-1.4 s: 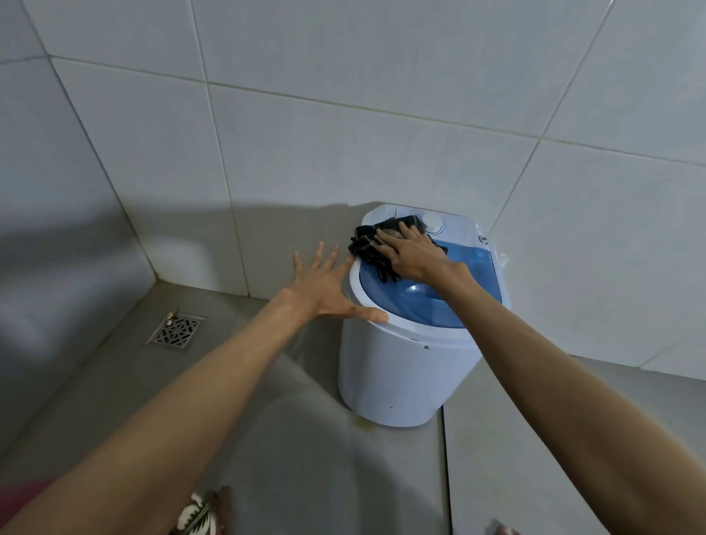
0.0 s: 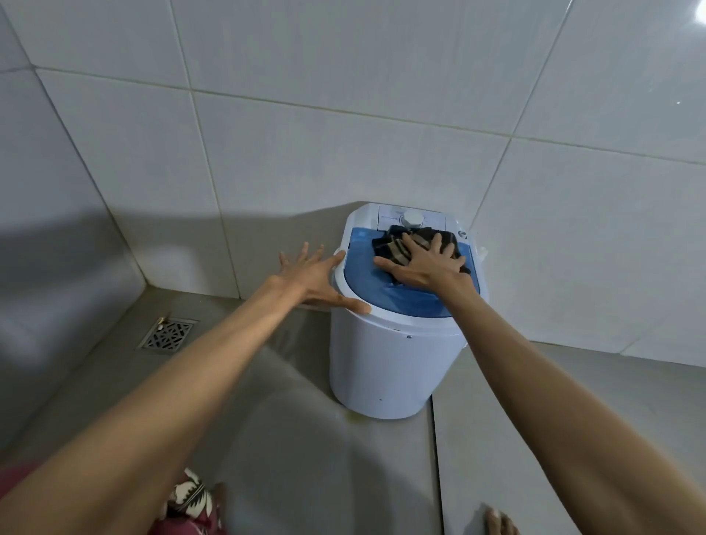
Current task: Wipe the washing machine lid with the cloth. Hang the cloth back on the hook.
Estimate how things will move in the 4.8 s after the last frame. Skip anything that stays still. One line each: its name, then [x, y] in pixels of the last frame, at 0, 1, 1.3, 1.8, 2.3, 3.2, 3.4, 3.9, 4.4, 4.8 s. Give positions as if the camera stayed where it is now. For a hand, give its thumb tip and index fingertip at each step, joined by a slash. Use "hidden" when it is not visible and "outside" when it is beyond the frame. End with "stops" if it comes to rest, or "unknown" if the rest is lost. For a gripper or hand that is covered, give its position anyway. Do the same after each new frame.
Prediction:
dark plaid cloth: [417, 249] [444, 290] [461, 275] [487, 289] [504, 227] [463, 196] [482, 197] [508, 216] [467, 214] [440, 171]
left hand: [366, 307]/[343, 249] [372, 273]/[349, 244] [376, 288]/[350, 261] [380, 288]/[351, 262] [461, 238]/[438, 194] [443, 161]/[409, 183] [456, 181]/[420, 184] [486, 175]/[515, 147] [456, 168]/[454, 142] [431, 119]/[427, 96]
right hand: [377, 261]/[405, 234] [429, 291]/[441, 267] [457, 274]/[470, 263] [484, 281]/[485, 284] [504, 219]/[502, 194] [517, 197]/[529, 168] [533, 166]/[540, 148] [547, 129]/[551, 59] [544, 154]/[522, 138] [524, 115]/[529, 88]

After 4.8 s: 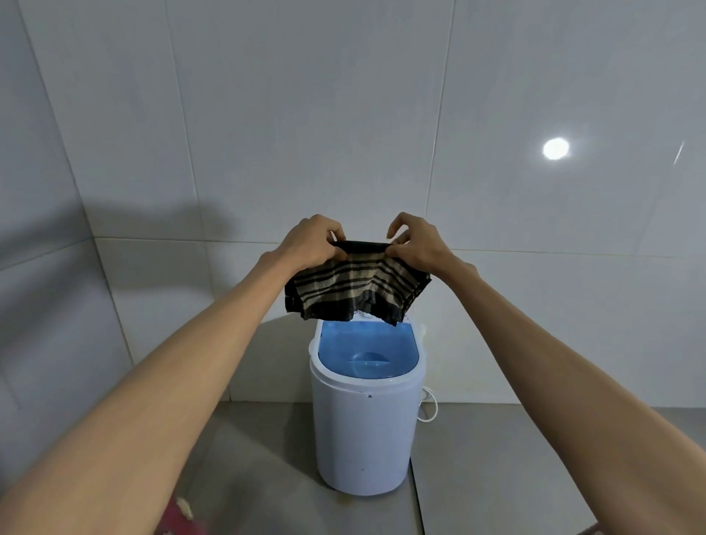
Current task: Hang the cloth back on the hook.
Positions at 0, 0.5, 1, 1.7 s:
dark plaid cloth: [357, 281] [331, 236] [253, 55] outside
left hand: [347, 258]/[344, 247] [322, 218]/[321, 216] [244, 32]/[243, 29] outside
right hand: [391, 252]/[391, 240] [361, 215]/[348, 217] [289, 32]/[272, 33] outside

